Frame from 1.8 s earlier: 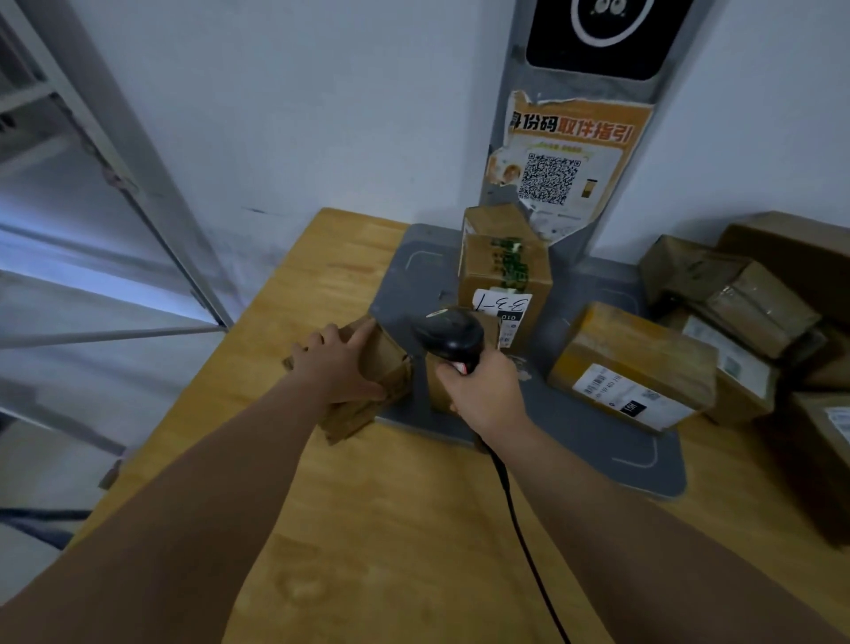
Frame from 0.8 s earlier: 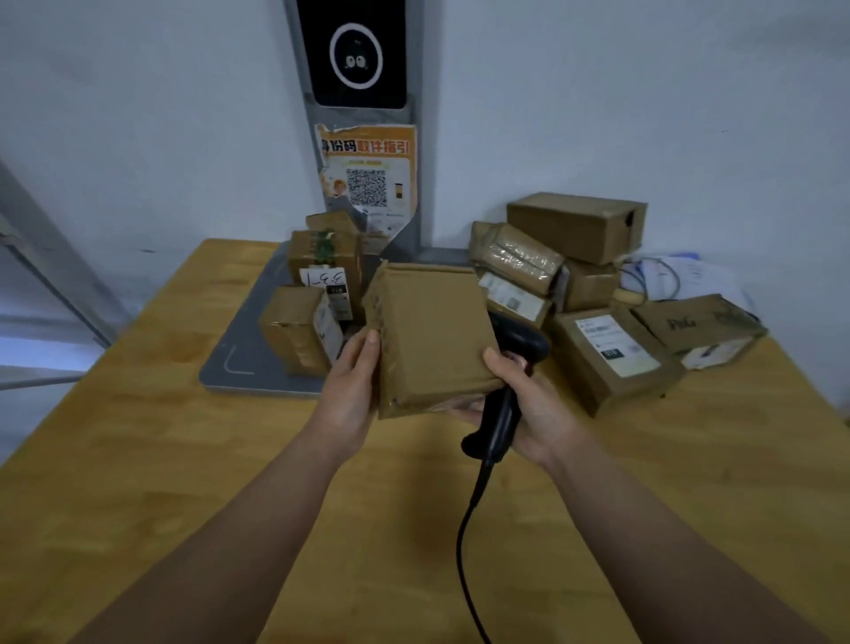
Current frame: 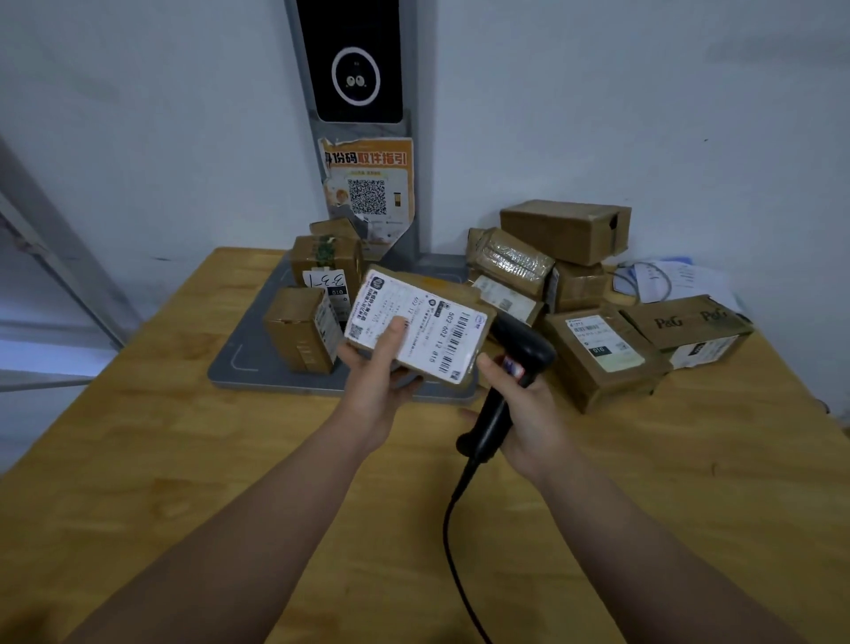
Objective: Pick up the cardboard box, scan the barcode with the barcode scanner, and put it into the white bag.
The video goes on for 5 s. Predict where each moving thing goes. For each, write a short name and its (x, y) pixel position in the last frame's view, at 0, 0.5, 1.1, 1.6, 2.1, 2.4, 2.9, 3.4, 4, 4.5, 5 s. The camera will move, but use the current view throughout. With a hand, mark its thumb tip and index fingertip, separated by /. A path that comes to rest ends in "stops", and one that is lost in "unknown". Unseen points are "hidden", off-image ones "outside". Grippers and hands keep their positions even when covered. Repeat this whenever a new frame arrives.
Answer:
black corded barcode scanner: (518, 365) (498, 336) (491, 353) (494, 368) (498, 380) (498, 381) (497, 383) (499, 369) (486, 408) (486, 412) (492, 411)
brown cardboard box with white label: (418, 327) (423, 395) (424, 379) (413, 378) (416, 374) (412, 376) (406, 379) (398, 383) (395, 377) (389, 374) (388, 376)
left hand: (409, 318)/(385, 325) (437, 383)/(416, 312) (433, 383)/(372, 336) (421, 384)/(361, 336) (421, 380)/(360, 333) (419, 383)/(356, 334) (413, 386)/(352, 336) (418, 395)/(349, 329) (407, 381)/(345, 343) (398, 378)/(333, 344) (406, 381)/(331, 333)
right hand: (476, 366)/(477, 345) (461, 381)/(461, 350) (449, 372)/(461, 350) (467, 377)/(476, 411) (474, 397)/(480, 422) (471, 398)/(481, 424) (471, 398)/(482, 426) (476, 387)/(484, 415) (463, 426)/(469, 449) (464, 430)/(471, 456) (466, 431)/(474, 454)

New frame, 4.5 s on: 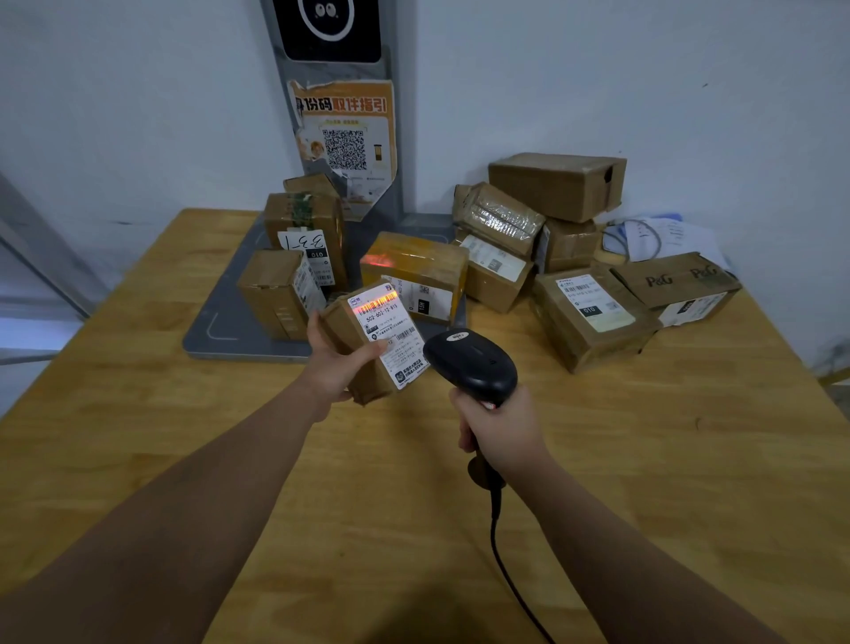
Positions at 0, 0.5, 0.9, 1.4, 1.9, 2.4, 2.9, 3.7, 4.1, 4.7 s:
black corded barcode scanner: (478, 376) (485, 375) (481, 368) (499, 374) (511, 378) (508, 378) (481, 386) outside outside outside
brown cardboard box with white label: (376, 340) (374, 342) (396, 347) (400, 351) (392, 351) (382, 353) (397, 406) outside outside outside
left hand: (385, 344)/(315, 310) (393, 347)/(312, 298) (417, 369)/(348, 288) (410, 377)/(351, 293) (404, 372)/(345, 294) (396, 374)/(336, 298) (415, 406)/(332, 348) outside outside outside
right hand: (456, 394)/(463, 421) (458, 395)/(467, 419) (459, 390)/(469, 412) (477, 398)/(490, 417) (487, 403)/(497, 426) (482, 403)/(491, 424) (455, 408)/(474, 439) outside outside outside

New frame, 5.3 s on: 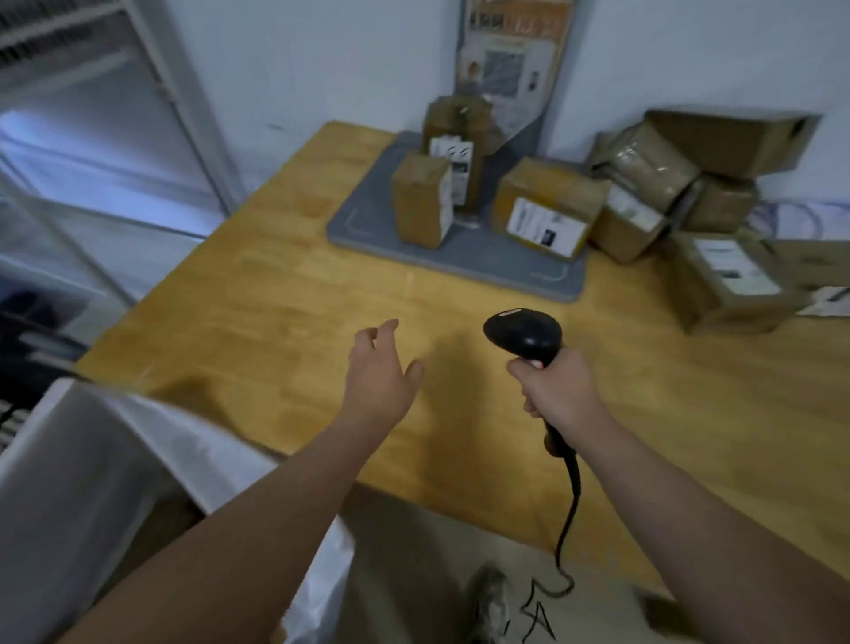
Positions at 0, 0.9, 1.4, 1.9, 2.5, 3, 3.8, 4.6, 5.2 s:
black corded barcode scanner: (530, 343) (523, 204) (558, 237) (604, 274) (602, 279) (600, 278) (398, 392) (220, 512) (301, 457)
small cardboard box with white label: (422, 199) (432, 196) (495, 249) (512, 272) (514, 269) (512, 266) (336, 386) (172, 491) (123, 531)
left hand: (416, 356)/(390, 315) (445, 190)/(407, 157) (471, 201)/(446, 205) (518, 285)/(468, 226) (520, 286)/(473, 226) (517, 282)/(470, 223) (330, 397)/(291, 374) (195, 518)/(168, 492) (192, 513)/(183, 491)
right hand: (515, 368)/(528, 374) (507, 217)/(514, 231) (521, 247)/(520, 242) (575, 280)/(579, 289) (574, 288)/(578, 313) (572, 287)/(576, 309) (375, 421)/(384, 438) (201, 546)/(211, 560) (281, 481)/(301, 503)

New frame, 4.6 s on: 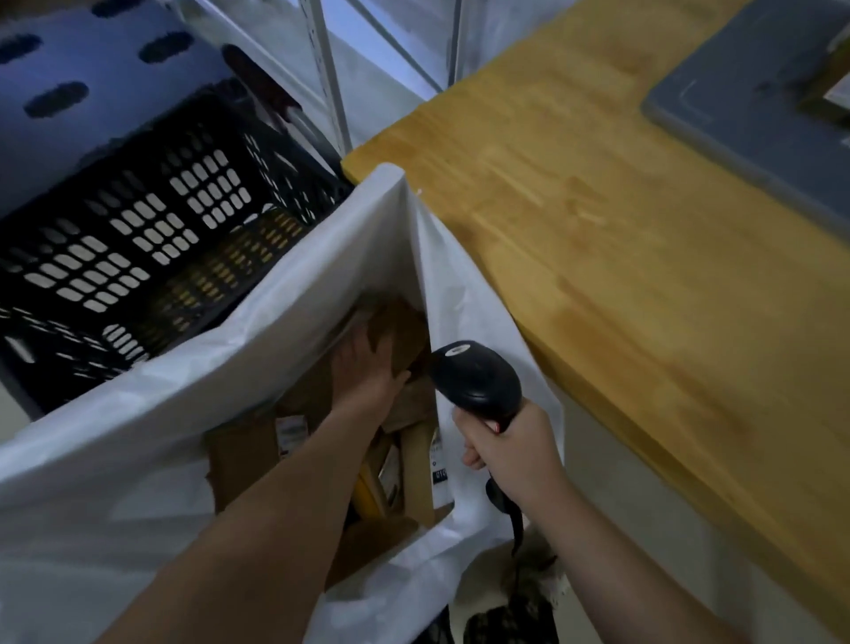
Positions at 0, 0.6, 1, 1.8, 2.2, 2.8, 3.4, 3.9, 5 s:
black corded barcode scanner: (482, 388) (616, 377) outside outside outside outside outside outside outside
small cardboard box with white label: (396, 332) (370, 354) stops
left hand: (405, 368)/(384, 330) (457, 375)/(441, 344) (786, 314)/(763, 266) outside outside outside outside outside outside
right hand: (456, 412)/(463, 432) (586, 394)/(591, 427) outside outside outside outside outside outside outside

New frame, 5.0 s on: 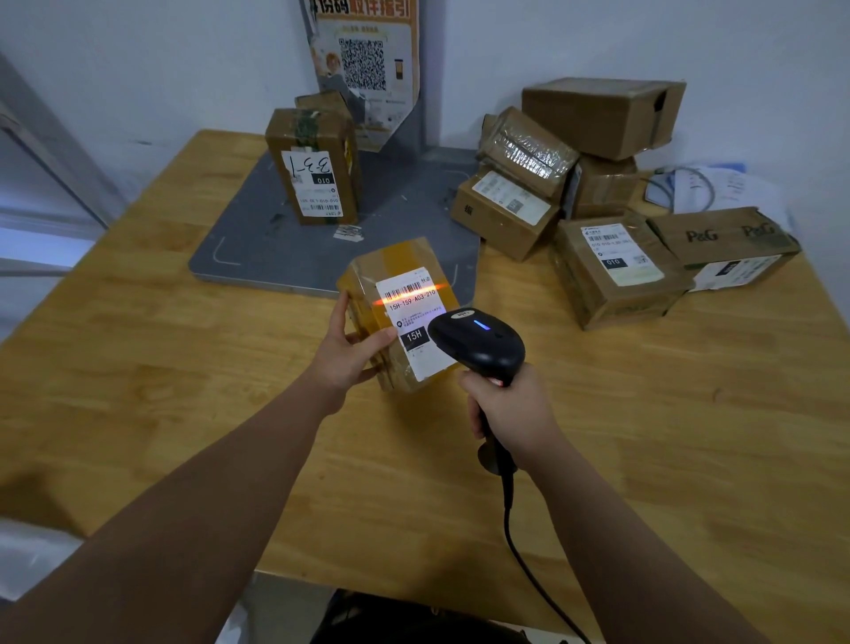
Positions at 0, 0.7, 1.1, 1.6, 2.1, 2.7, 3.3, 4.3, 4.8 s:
black corded barcode scanner: (485, 351) (314, 465) outside outside outside outside (386, 395) (360, 120) (399, 173)
cardboard box with yellow tape: (401, 313) (195, 464) outside outside outside outside stops
cardboard box with green tape marked 3-3-1: (313, 166) (313, 166) (313, 166) (313, 166) (313, 166) (313, 166) (313, 166) (323, 171) (327, 178)
left hand: (397, 330)/(351, 290) (238, 463)/(176, 423) outside outside outside outside (270, 424)/(261, 392) (327, 149)/(319, 93) (331, 183)/(335, 110)
right hand: (463, 378)/(471, 406) (288, 498)/(301, 527) outside outside outside outside (369, 424)/(380, 437) (351, 142)/(357, 139) (382, 192)/(388, 193)

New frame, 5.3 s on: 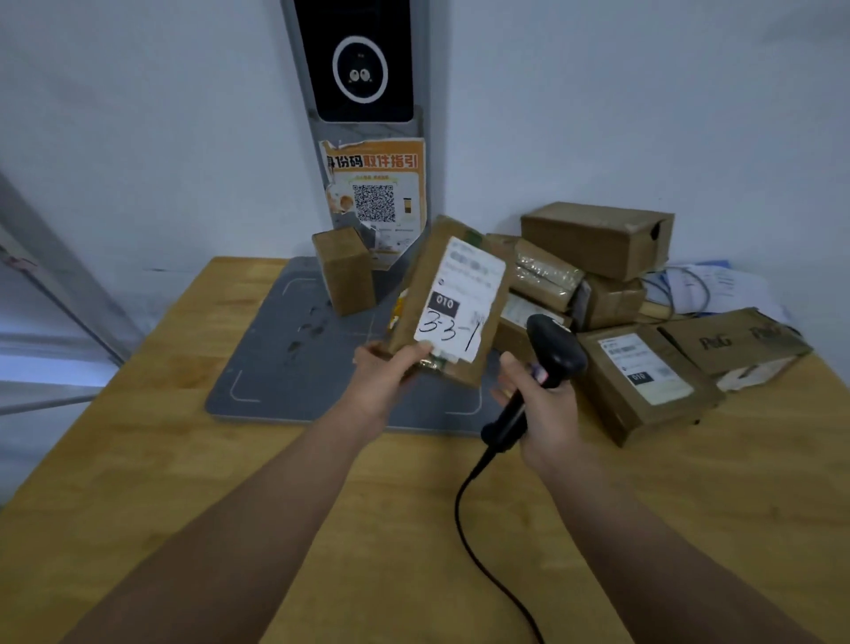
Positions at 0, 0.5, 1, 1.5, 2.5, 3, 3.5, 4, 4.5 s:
black corded barcode scanner: (551, 361) (596, 371) (517, 421) (509, 454) outside outside outside outside outside
cardboard box with green tape marked 3-3-1: (450, 301) (494, 334) (437, 407) (427, 421) outside outside outside outside outside
left hand: (435, 344)/(399, 342) (465, 339)/(458, 346) (431, 406)/(388, 376) (420, 421)/(375, 380) outside outside outside outside outside
right hand: (500, 362)/(522, 372) (546, 384)/(543, 364) (496, 440)/(506, 466) (486, 473)/(489, 483) outside outside outside outside outside

